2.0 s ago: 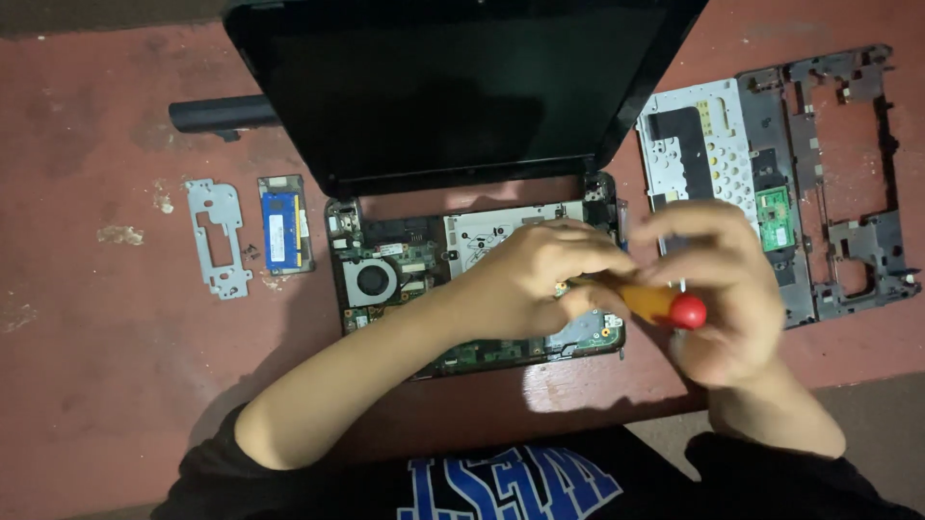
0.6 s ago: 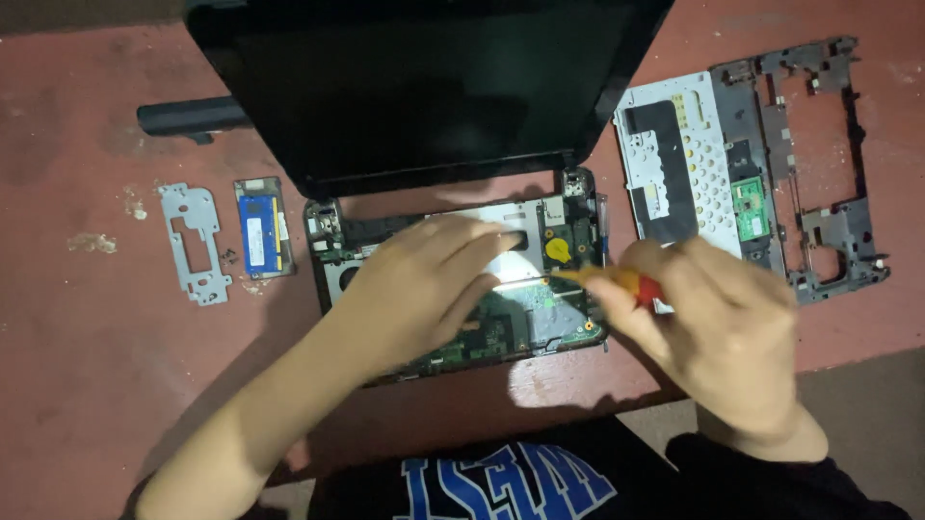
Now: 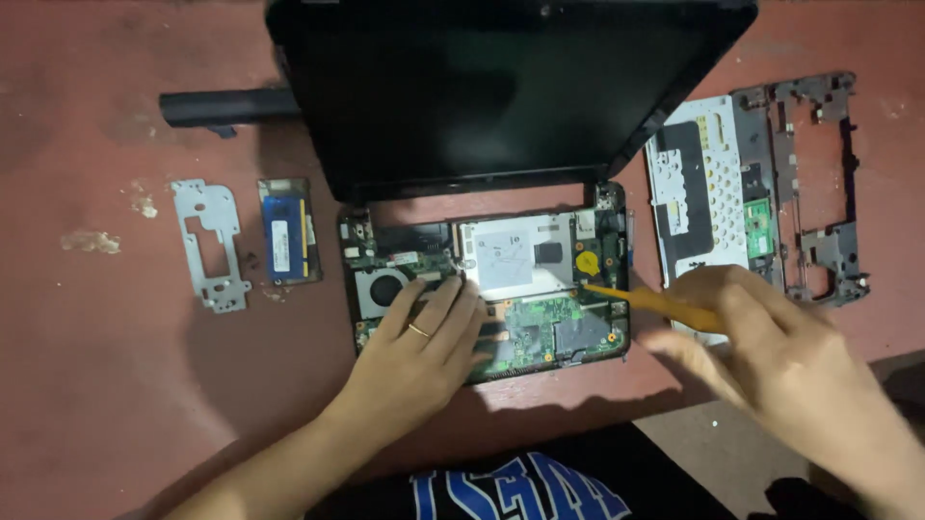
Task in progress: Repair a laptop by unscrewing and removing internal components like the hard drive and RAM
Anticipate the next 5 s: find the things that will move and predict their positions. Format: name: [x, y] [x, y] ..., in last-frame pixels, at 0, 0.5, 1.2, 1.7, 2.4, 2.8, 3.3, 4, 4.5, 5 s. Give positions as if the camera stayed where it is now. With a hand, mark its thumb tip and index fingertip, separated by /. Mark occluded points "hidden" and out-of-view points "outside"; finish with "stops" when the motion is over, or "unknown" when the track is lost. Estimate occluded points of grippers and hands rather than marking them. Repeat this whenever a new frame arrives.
yellow screwdriver with red cap: [668, 306] [676, 309] [649, 299] [683, 295] [660, 294] [564, 278] [530, 262] [512, 257] [508, 265] [501, 258]
left hand: [486, 340]/[480, 303] [490, 348]/[483, 304] [483, 342]/[478, 307] [481, 341]/[476, 303] [476, 335]/[478, 302] [472, 328]/[476, 302] [465, 322]/[457, 292] [482, 272]/[492, 267] [481, 301]/[544, 218] [479, 268]/[518, 248]
right hand: [656, 356]/[714, 326] [651, 334]/[707, 318] [704, 355]/[653, 301] [661, 334]/[712, 288] [677, 272]/[748, 284] [563, 263]/[608, 276] [495, 317]/[531, 243] [449, 302]/[544, 252] [487, 304]/[516, 257] [536, 335]/[463, 293]

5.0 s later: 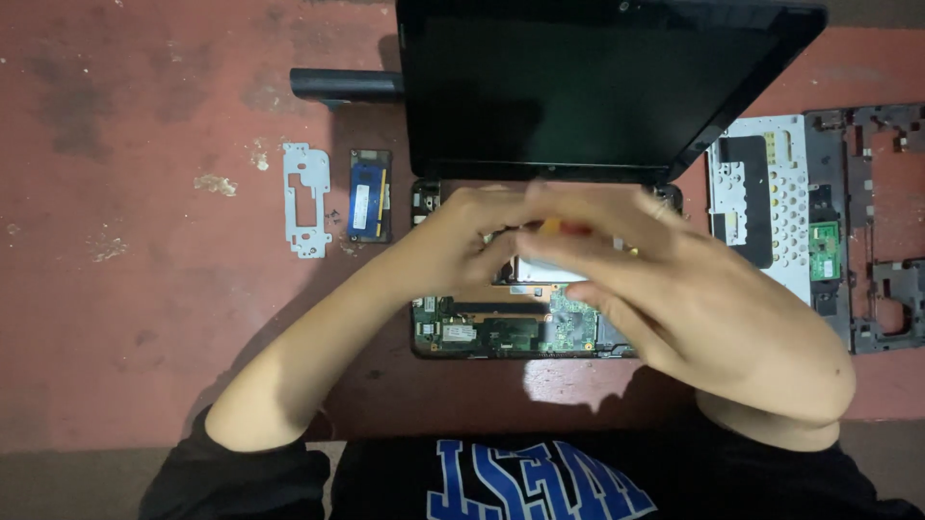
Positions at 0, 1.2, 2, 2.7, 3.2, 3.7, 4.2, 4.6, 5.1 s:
yellow screwdriver with red cap: [552, 228] [539, 237] [553, 251] [793, 402] [705, 291] stops
black laptop palmrest frame: [853, 231] [853, 231] [853, 231] [853, 231] [853, 231] [879, 220] [880, 217] [902, 212] outside
left hand: [530, 241]/[568, 224] [523, 260]/[552, 257] [535, 251]/[557, 251] [491, 228]/[509, 225] [491, 235]/[517, 231] [496, 223]/[519, 221] [513, 213]/[518, 216] [494, 219]/[506, 225] [498, 232]/[500, 241]
right hand: [578, 288]/[518, 241] [553, 278]/[517, 244] [568, 266]/[532, 234] [815, 236]/[813, 171] [886, 229]/[880, 226] [843, 233]/[875, 209] [863, 249]/[894, 212] [835, 266]/[910, 208] [874, 303]/outside

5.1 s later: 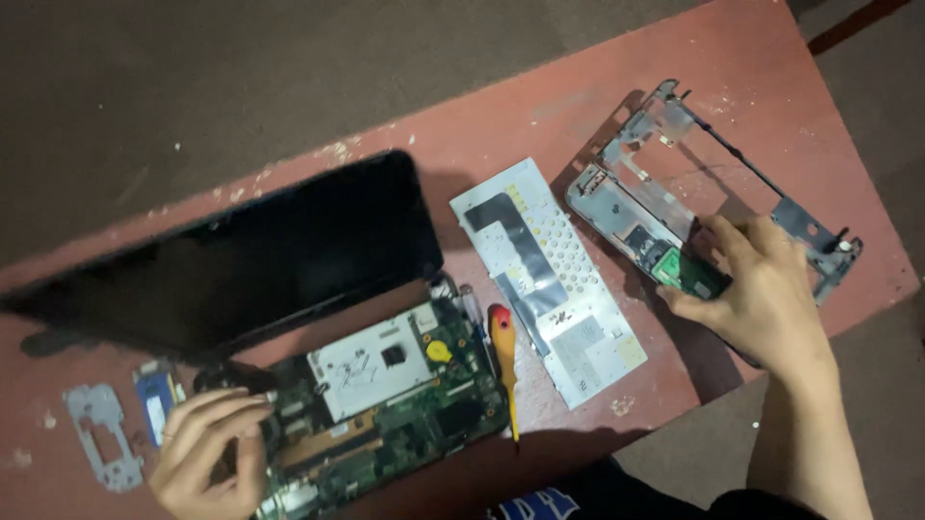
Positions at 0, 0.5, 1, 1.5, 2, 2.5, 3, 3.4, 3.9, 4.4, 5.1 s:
black laptop palmrest frame: [701, 224] [528, 369] [378, 378] [362, 398] stops
grey metal bracket: [104, 435] [104, 435] [104, 435] [104, 435] [102, 433] outside [387, 470] [386, 463] [389, 452] stops
left hand: [244, 415]/[271, 408] outside/[118, 516] outside/[37, 516] [143, 509]/[39, 386] [146, 484]/[49, 391] outside/[97, 483] [367, 506]/[328, 489] [355, 501]/[331, 488] [354, 494]/[331, 479] [350, 488]/[336, 468] [346, 492]/[332, 460]
right hand: [667, 296]/[705, 223] [551, 494]/[522, 385] [418, 468]/[369, 389] [393, 440]/[358, 362] [397, 404]/[372, 339] [394, 470]/[377, 426] [447, 452]/[417, 428] [428, 466]/[401, 426] [432, 454]/[409, 414] [433, 462]/[424, 414] [447, 461]/[440, 408]

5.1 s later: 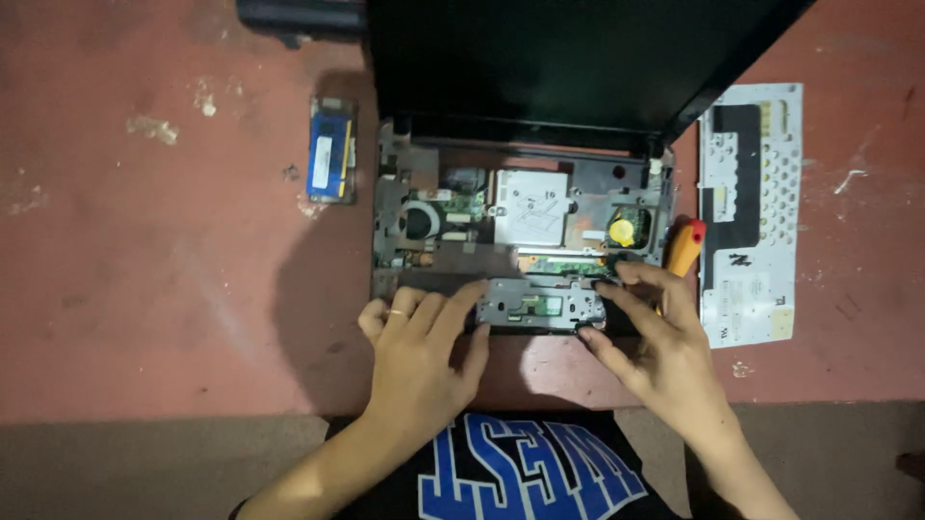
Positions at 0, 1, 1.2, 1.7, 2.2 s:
right hand: [587, 338]/[600, 287] [588, 324]/[593, 291] [589, 327]/[593, 289] [609, 323]/[614, 290] [579, 330]/[586, 289]

